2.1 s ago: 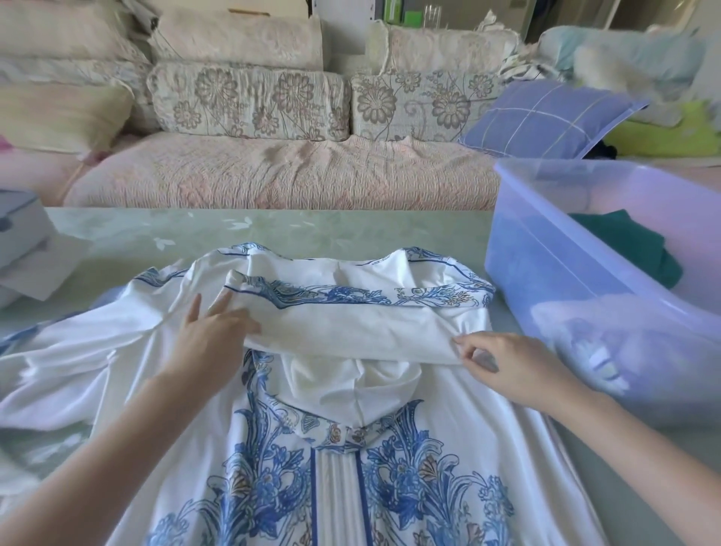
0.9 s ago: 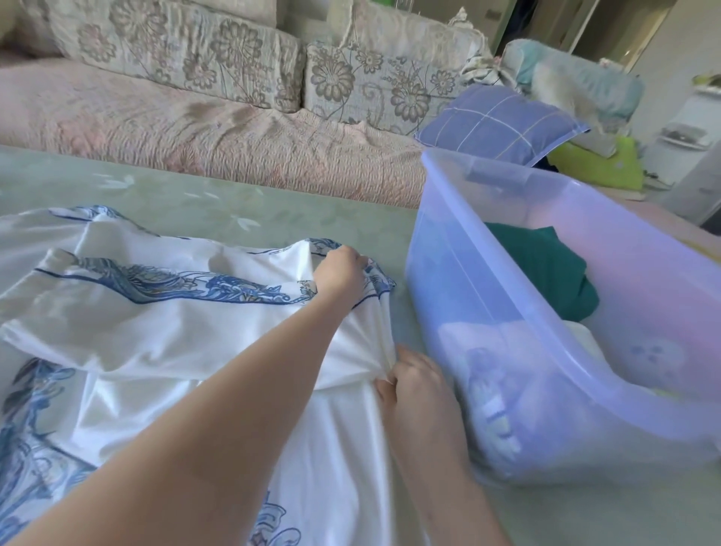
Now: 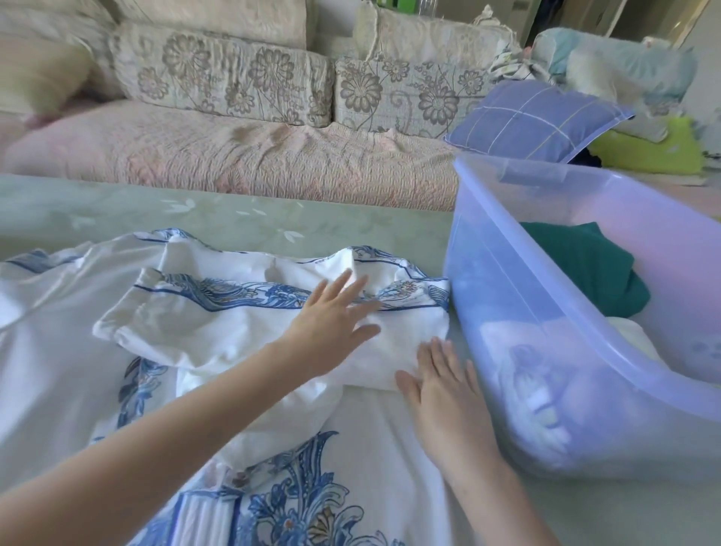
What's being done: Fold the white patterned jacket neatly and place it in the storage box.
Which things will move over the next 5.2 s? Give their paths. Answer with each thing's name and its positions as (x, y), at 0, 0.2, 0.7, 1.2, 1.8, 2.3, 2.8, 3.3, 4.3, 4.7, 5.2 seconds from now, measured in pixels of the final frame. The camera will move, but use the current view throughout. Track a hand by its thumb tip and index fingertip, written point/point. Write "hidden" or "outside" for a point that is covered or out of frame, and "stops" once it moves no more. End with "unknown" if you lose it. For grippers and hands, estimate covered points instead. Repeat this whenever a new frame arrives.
white jacket with blue pattern: (248, 417) (248, 415) (245, 422) (209, 414) (143, 439) (113, 454) (237, 398) (234, 414) (237, 413) (239, 406) (257, 395)
left hand: (380, 324)/(383, 297) (340, 337)/(336, 293) (205, 342)/(194, 300) outside outside outside outside outside/(12, 268) (60, 268)/(90, 247) (60, 238)/(63, 238) (129, 251)/(132, 217)
right hand: (399, 365)/(418, 351) (397, 365)/(429, 352) (360, 358)/(386, 345) (159, 337)/(174, 298) outside outside (293, 336)/(264, 333) (276, 389)/(273, 385) (266, 308)/(302, 297) (313, 253)/(323, 226) (332, 275)/(358, 268)

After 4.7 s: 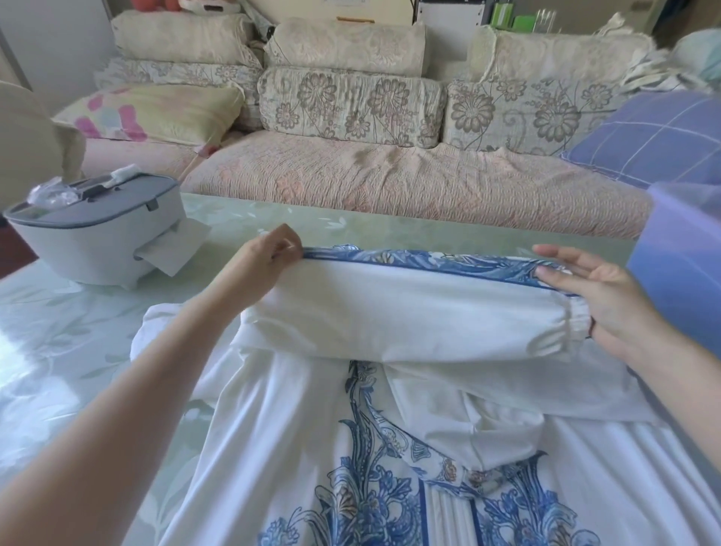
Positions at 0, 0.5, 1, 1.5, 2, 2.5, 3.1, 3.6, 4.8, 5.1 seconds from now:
white jacket with blue pattern: (434, 411) (424, 403) (425, 409) (419, 417) (384, 410) (379, 410) (402, 416) (497, 418) (492, 414) (483, 412)
left hand: (298, 252)/(300, 252) (332, 264)/(335, 236) (352, 307)/(345, 273) (250, 388)/(224, 391) (246, 327)/(246, 357) (255, 327)/(249, 346) (265, 368)/(260, 370) (470, 446)/(456, 376) (463, 417)/(436, 391) (462, 409)/(431, 388)
right hand: (543, 279)/(532, 253) (513, 298)/(527, 292) (470, 344)/(479, 310) (323, 293)/(329, 289) (251, 263)/(280, 272) (283, 240)/(292, 245) (299, 260)/(304, 268) (441, 283)/(434, 295) (385, 256)/(411, 241) (392, 227)/(396, 231)

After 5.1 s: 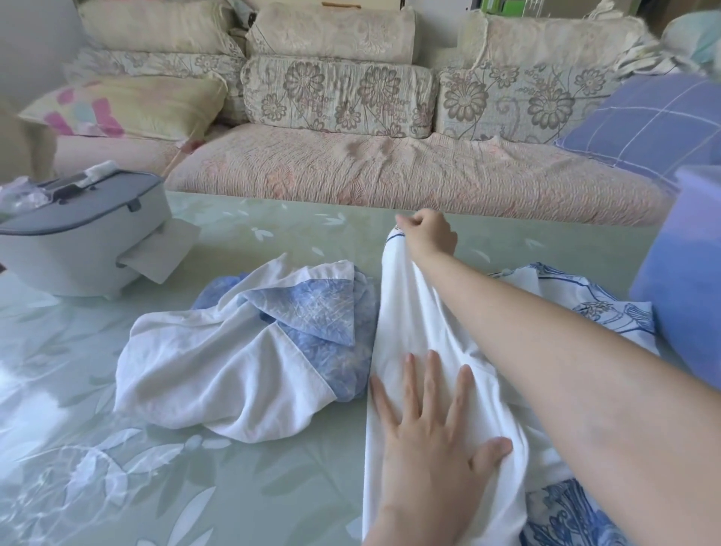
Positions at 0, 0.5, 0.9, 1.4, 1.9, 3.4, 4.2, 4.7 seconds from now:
white jacket with blue pattern: (507, 417) (531, 428) (531, 458) outside outside (589, 511) (521, 444) (522, 455)
left hand: (495, 421)/(454, 396) (494, 419)/(455, 400) (413, 430)/(390, 400) outside outside (575, 438)/(569, 406) (681, 347)/(621, 330) (566, 287)/(548, 293)
right hand: (400, 221)/(404, 226) (436, 330)/(436, 301) (473, 350)/(469, 314) outside outside outside (706, 516)/outside (630, 472)/(589, 394)

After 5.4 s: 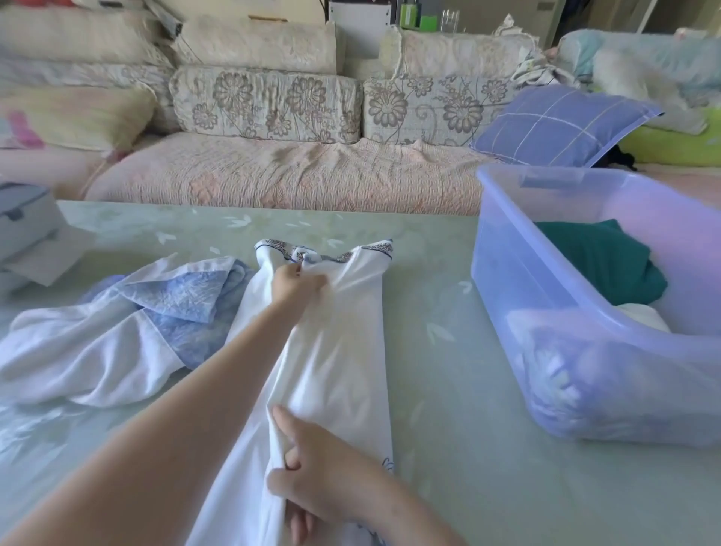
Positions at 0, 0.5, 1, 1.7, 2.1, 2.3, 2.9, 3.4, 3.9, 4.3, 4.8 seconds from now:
white jacket with blue pattern: (310, 383) (310, 388) (295, 395) (261, 467) (251, 473) (254, 467) (261, 457) (272, 463) (249, 488) (267, 450) (269, 448)
left hand: (322, 279)/(315, 282) (290, 288)/(311, 253) (334, 325)/(337, 292) outside outside outside outside (197, 505)/outside outside outside/(205, 542) outside/(211, 523)
right hand: (275, 468)/(273, 417) (250, 448)/(254, 401) (289, 441)/(330, 362) outside outside outside outside (327, 520)/outside outside outside/(315, 504) (379, 538)/(326, 544)

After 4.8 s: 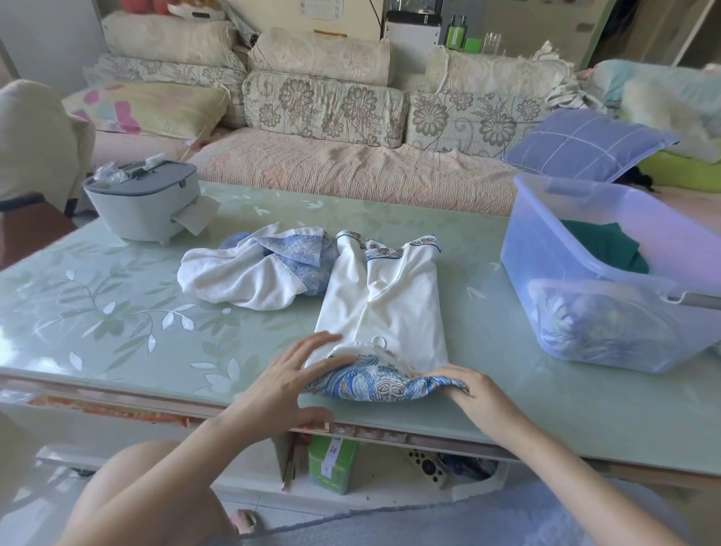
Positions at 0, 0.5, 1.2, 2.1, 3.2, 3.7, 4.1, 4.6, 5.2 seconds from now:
white jacket with blue pattern: (383, 326) (385, 322) (386, 319) (392, 336) (393, 340) (395, 343) (393, 341) stops
left hand: (337, 413)/(356, 356) (341, 338)/(330, 350) (351, 377)/(368, 341) (354, 349)/(336, 315) (354, 393)/(361, 348) (349, 325)/(332, 338) (339, 342)/(325, 320) (362, 374)/(357, 328) (341, 314)/(333, 334)
right hand: (441, 388)/(416, 379) (432, 344)/(436, 356) (413, 381)/(411, 342) (441, 371)/(438, 322) (428, 420)/(426, 354) (438, 333)/(447, 355) (443, 335)/(437, 313) (425, 379)/(427, 338) (439, 325)/(445, 339)

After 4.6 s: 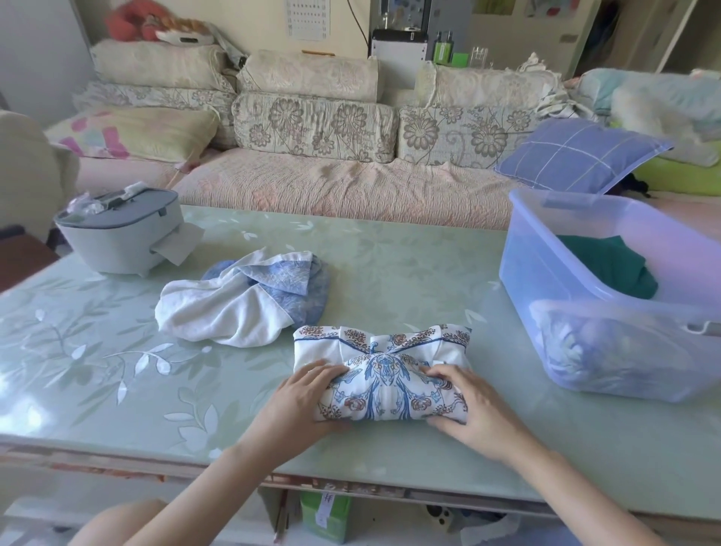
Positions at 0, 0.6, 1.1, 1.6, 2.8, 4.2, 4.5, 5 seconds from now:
white jacket with blue pattern: (383, 377) (384, 375) (385, 385) (383, 388) (606, 183) (627, 300) (627, 301) (633, 301)
left hand: (353, 422)/(347, 365) (329, 351)/(322, 373) (333, 371)/(302, 387) (329, 385)/(343, 372) (519, 214)/(541, 149) (591, 312)/(564, 301) (583, 314)/(575, 300) (600, 315)/(593, 273)
right hand: (423, 422)/(424, 375) (436, 358)/(444, 373) (443, 382)/(474, 370) (426, 364)/(434, 356) (646, 185)/(643, 152) (674, 343)/(621, 298) (673, 343)/(622, 304) (629, 324)/(611, 279)

